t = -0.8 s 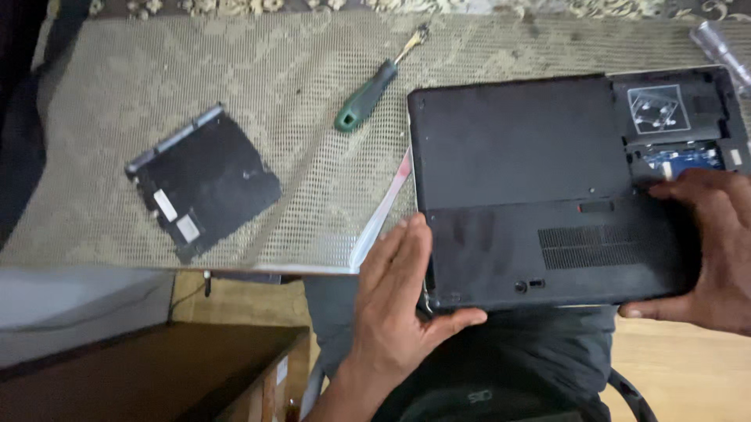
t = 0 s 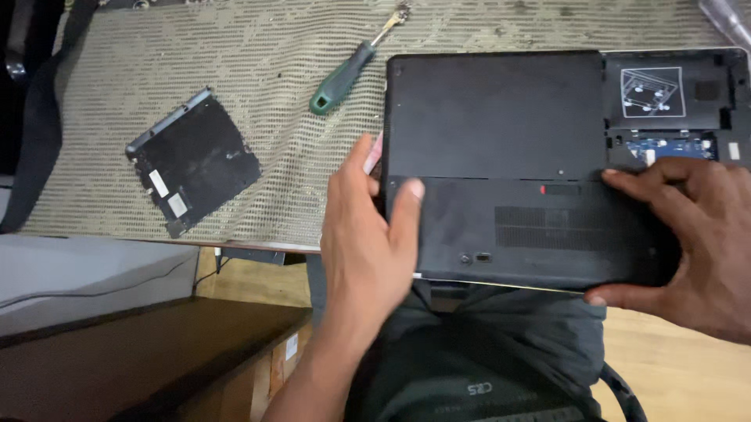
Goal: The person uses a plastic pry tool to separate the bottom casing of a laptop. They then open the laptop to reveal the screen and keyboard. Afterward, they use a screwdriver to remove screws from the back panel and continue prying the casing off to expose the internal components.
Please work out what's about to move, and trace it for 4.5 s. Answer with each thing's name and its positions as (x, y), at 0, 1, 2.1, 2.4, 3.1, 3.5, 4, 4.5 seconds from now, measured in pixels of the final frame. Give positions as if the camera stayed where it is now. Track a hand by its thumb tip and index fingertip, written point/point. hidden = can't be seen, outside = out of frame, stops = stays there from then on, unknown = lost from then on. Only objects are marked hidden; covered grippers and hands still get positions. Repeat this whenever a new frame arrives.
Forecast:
black laptop: (563, 171) (565, 176) (571, 171) (576, 171) (592, 165) (592, 165) (592, 165) hidden
flat black laptop battery: (495, 115) (475, 124) (476, 124) (479, 114) outside outside (603, 2) (552, 2)
long black vented bottom cover: (563, 232) (596, 224) (578, 229) (583, 230) (602, 228) (593, 226) (444, 105) (251, 40)
left hand: (416, 197)/(369, 146) (473, 216)/(426, 185) (556, 311)/(519, 180) (557, 307)/(521, 183) (464, 221)/(432, 156) (496, 227)/(455, 174) (344, 144)/(314, 141) (193, 104)/(183, 76)
right hand: (590, 310)/(614, 178) (547, 106)/(550, 55) (593, 69)/(557, 60) (599, 62)/(566, 52) outside outside (625, 11)/outside unknown

